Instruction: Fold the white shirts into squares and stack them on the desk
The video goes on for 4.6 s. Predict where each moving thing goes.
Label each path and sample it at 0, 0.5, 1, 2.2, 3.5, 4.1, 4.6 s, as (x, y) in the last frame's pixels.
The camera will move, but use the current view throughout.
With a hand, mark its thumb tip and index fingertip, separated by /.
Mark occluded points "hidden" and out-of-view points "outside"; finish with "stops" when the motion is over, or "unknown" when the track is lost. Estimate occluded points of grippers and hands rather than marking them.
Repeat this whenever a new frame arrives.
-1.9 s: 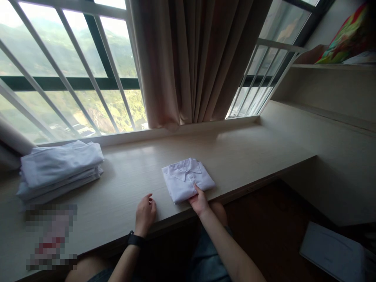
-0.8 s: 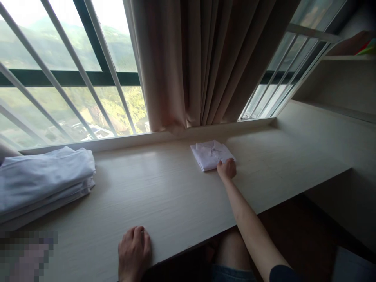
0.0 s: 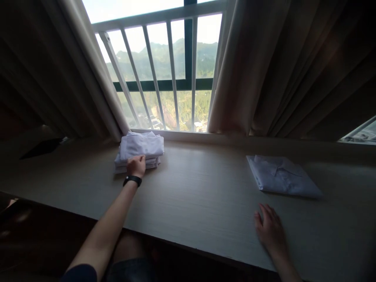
white collared shirt: (142, 146) (143, 146) (152, 127) (222, 165) (228, 208) (212, 215) (203, 204)
left hand: (146, 159)/(145, 159) (129, 154)/(126, 154) (138, 96)/(130, 100) unknown
right hand: (256, 215)/(258, 205) (254, 213)/(258, 206) (257, 212)/(259, 207) (198, 181)/(216, 170) outside (272, 252)/(247, 223) (238, 223)/(239, 230)

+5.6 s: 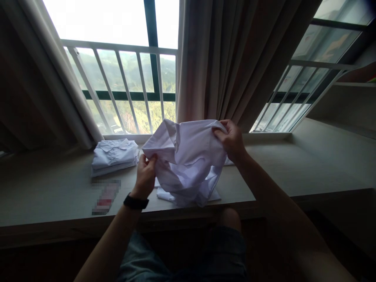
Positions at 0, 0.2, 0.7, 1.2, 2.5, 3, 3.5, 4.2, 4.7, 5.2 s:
white collared shirt: (229, 161) (229, 161) (229, 161) (229, 161) (229, 161) (229, 161) (229, 161) (229, 161) (230, 145) (236, 143)
white collared shirt: (187, 161) (186, 168) (185, 190) (184, 184) (217, 113) (188, 143) (190, 105) (177, 173) (178, 176) (178, 171)
left hand: (158, 154)/(154, 153) (144, 143)/(138, 145) (171, 170)/(169, 170) (159, 179)/(157, 176) outside/(139, 31) (145, 68)/(143, 78) (138, 114)/(139, 113) (152, 204)/(156, 195) (173, 191)/(175, 182) (174, 190)/(176, 181)
right hand: (214, 129)/(215, 127) (217, 151)/(217, 151) (190, 177)/(190, 166) (191, 160)/(192, 163) unknown

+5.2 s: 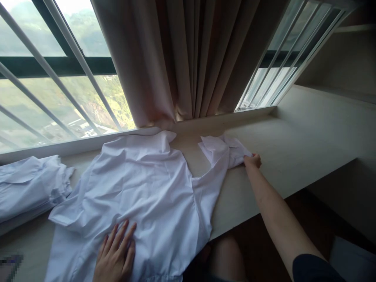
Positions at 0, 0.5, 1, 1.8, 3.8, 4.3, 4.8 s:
white collared shirt: (138, 202) (135, 205) (136, 205) (141, 211) (144, 225) (153, 208) (142, 228)
left hand: (132, 246)/(135, 225) (132, 246)/(135, 225) (132, 246)/(135, 225) (131, 247)/(134, 226) outside unknown

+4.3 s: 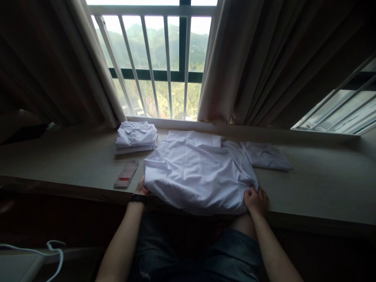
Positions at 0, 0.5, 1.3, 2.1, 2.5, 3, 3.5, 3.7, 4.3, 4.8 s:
right hand: (250, 191)/(252, 186) (205, 182)/(205, 173) (205, 183)/(205, 175) (205, 183)/(205, 175) (205, 183)/(205, 175) (204, 182)/(205, 174) (214, 173)/(216, 165) (221, 174)/(223, 168) unknown

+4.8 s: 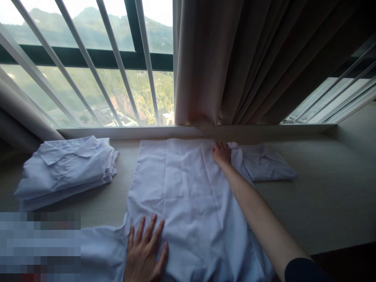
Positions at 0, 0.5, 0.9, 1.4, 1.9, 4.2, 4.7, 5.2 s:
white collared shirt: (182, 211) (183, 212) (181, 215) (185, 226) (186, 229) (186, 217) (185, 212) (187, 237)
left hand: (163, 244)/(165, 220) (167, 248)/(166, 221) (168, 252)/(167, 226) (169, 251)/(167, 226) (170, 255)/(168, 227) (224, 200)/(223, 186) (231, 205)/(234, 190) (225, 238)/(227, 220)
right hand: (213, 148)/(215, 143) (235, 171)/(234, 164) (250, 196)/(251, 196) (371, 272)/(329, 251) outside/(364, 233) outside outside unknown

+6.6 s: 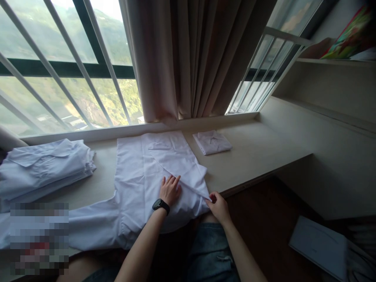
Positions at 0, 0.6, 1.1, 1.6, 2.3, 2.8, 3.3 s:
left hand: (179, 186)/(181, 176) (167, 173)/(162, 167) (163, 158)/(158, 153) (159, 154)/(154, 150) (147, 147)/(144, 138) unknown
right hand: (208, 199)/(209, 198) (204, 210)/(199, 210) (203, 211)/(196, 209) (202, 174)/(199, 167) (191, 180)/(189, 172) stops

